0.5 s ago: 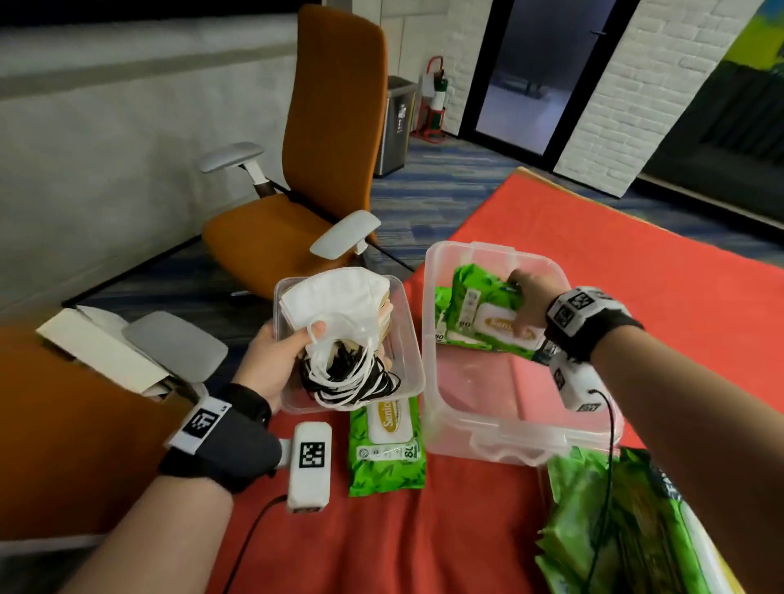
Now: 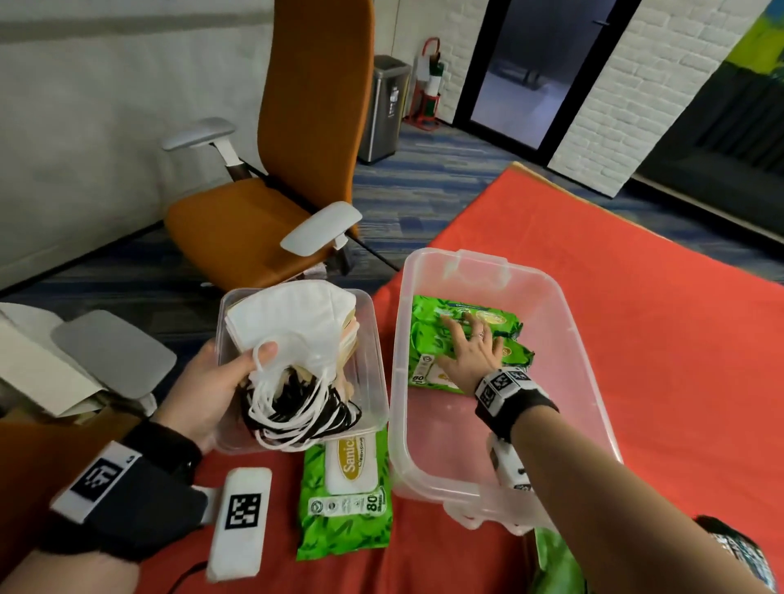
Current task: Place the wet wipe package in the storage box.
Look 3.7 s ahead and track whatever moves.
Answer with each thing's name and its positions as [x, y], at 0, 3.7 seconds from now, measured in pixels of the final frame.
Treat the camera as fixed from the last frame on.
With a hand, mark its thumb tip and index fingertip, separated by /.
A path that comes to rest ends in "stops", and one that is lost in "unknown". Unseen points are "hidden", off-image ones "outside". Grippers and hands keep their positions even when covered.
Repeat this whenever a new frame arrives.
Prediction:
small clear tub of face masks: [301, 365] [487, 319]
large green wet wipe pack: [466, 358] [461, 406]
left hand: [279, 346]/[279, 312] [255, 450]/[257, 436]
right hand: [435, 359]/[441, 319] [342, 422]/[348, 420]

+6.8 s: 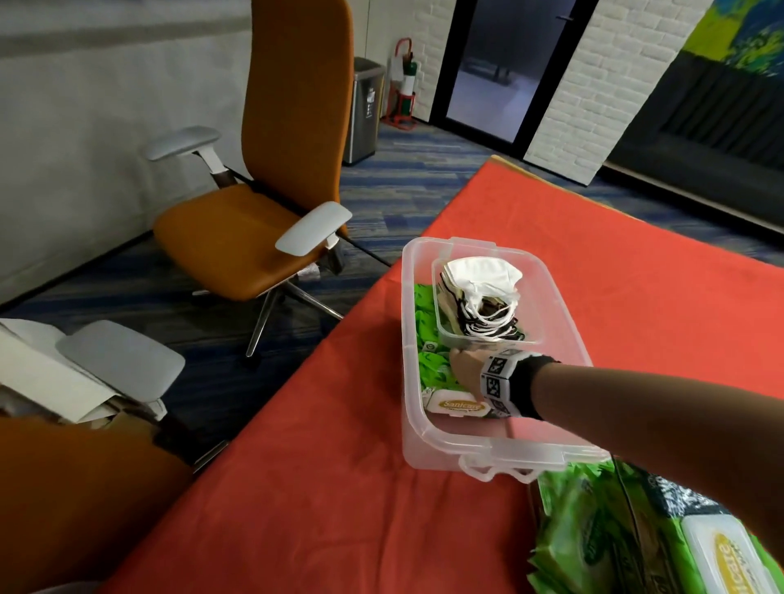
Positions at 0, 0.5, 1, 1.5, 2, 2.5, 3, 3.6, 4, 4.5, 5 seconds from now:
large green wet wipe pack: [717, 551] [717, 551] [717, 551] [695, 557] [685, 581] [717, 583] outside outside outside outside [732, 590]
large green wet wipe pack: [631, 539] [631, 539] [631, 539] [631, 539] [631, 539] [631, 539] [612, 528] [603, 526] [585, 521] [594, 529] [522, 539]

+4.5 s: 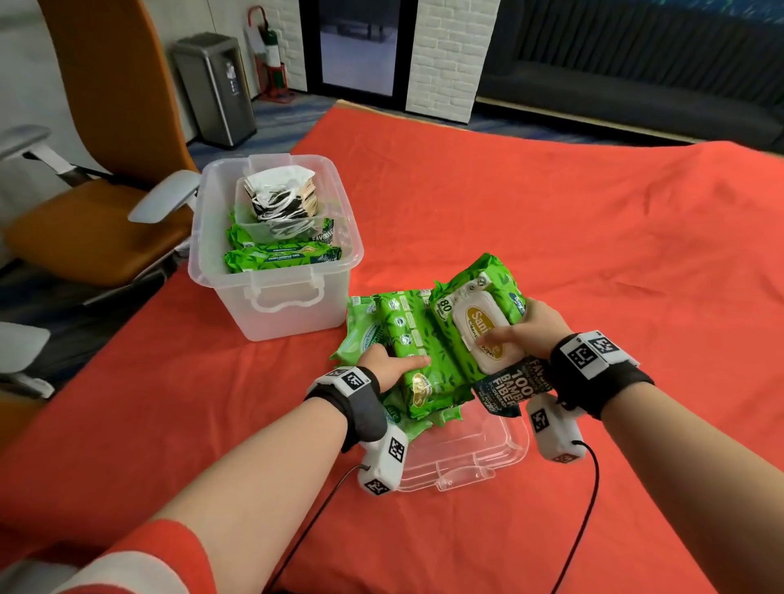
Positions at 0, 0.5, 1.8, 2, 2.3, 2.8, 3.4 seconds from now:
large green wet wipe pack: [488, 332] [438, 323] [311, 396] [310, 397] [311, 397] [281, 365] [286, 236]
large green wet wipe pack: [416, 353] [346, 365] [239, 454] [240, 453] [211, 436] [204, 443] [191, 364]
left hand: [439, 349]/[399, 358] [345, 375]/[323, 358] [236, 416]/[269, 410] [236, 426]/[258, 422] [169, 451]/[196, 390] [173, 470]/[171, 412] [168, 376]/[154, 328]
right hand: [476, 339]/[495, 322] [427, 333]/[453, 311] [296, 409]/[325, 370] [299, 408]/[323, 368] [299, 408]/[325, 369] [276, 383]/[289, 336] [270, 245]/[261, 202]

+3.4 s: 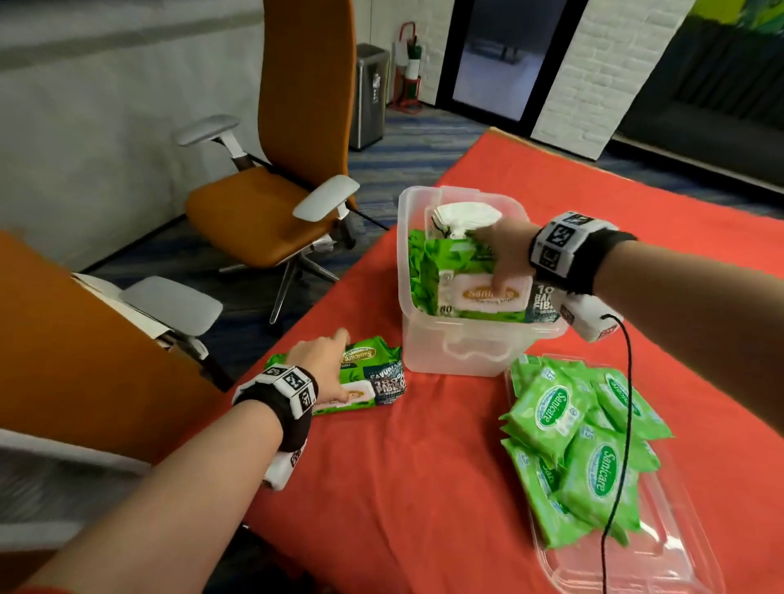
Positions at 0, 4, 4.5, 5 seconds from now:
large green wet wipe pack: [488, 284] hidden hidden [458, 286]
large green wet wipe pack: [345, 375] hidden hidden [462, 307]

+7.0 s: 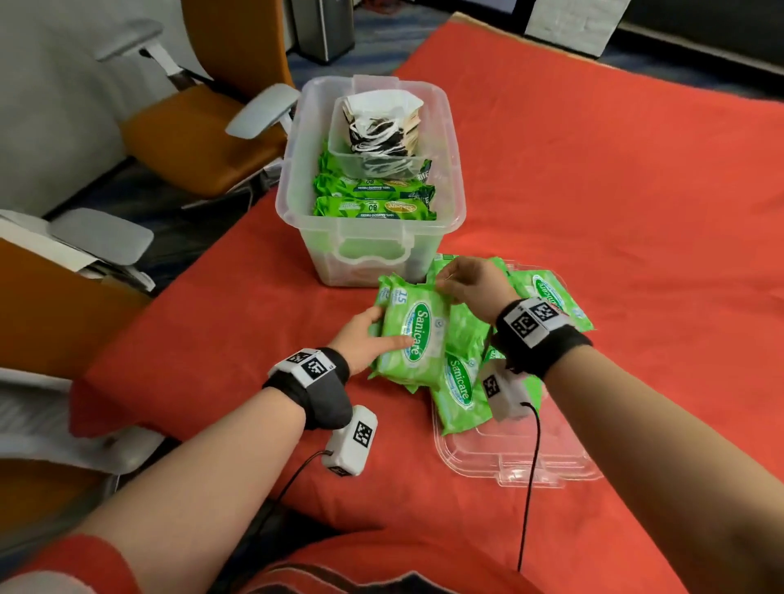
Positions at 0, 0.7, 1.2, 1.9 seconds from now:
small light green Sanicare wipe pack: [387, 331] [366, 372] [371, 355] [342, 338]
small light green Sanicare wipe pack: [415, 332] [365, 335] [378, 334] [349, 331]
small light green Sanicare wipe pack: [459, 269] [464, 273] [427, 315] [354, 325]
left hand: [410, 341]/[404, 313] [363, 340]/[335, 280] [382, 326]/[383, 303] [335, 338]/[286, 295]
right hand: [435, 288]/[436, 283] [485, 270]/[472, 259] [418, 318]/[433, 289] [354, 357]/[361, 278]

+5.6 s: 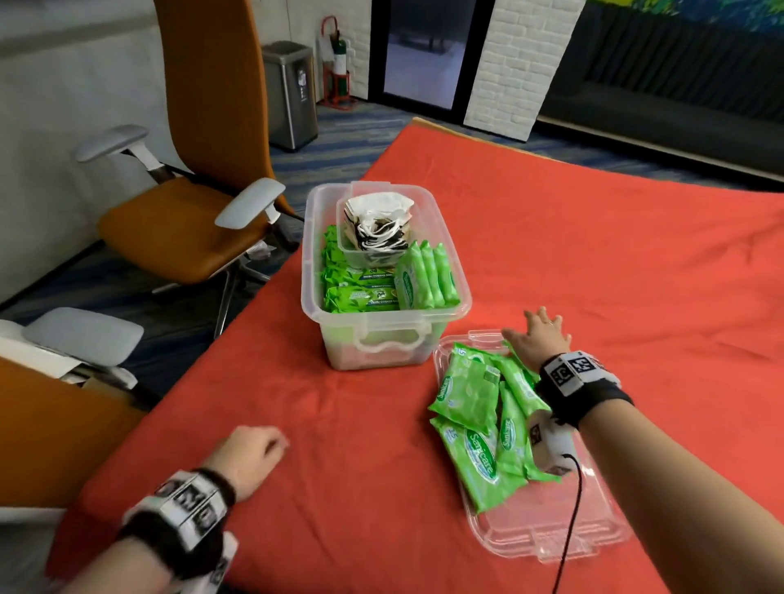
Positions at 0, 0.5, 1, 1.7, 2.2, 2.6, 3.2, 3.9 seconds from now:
small light green Sanicare wipe pack: [467, 388] [479, 389] [499, 403] [470, 417] [465, 431] [450, 445] [422, 440] [395, 434]
small light green Sanicare wipe pack: [547, 367] [547, 367] [547, 367] [536, 362] [474, 389] [460, 415] [440, 426] [404, 401]
small light green Sanicare wipe pack: [524, 386] [524, 386] [524, 386] [524, 386] [524, 386] [524, 386] [519, 375] [436, 413]

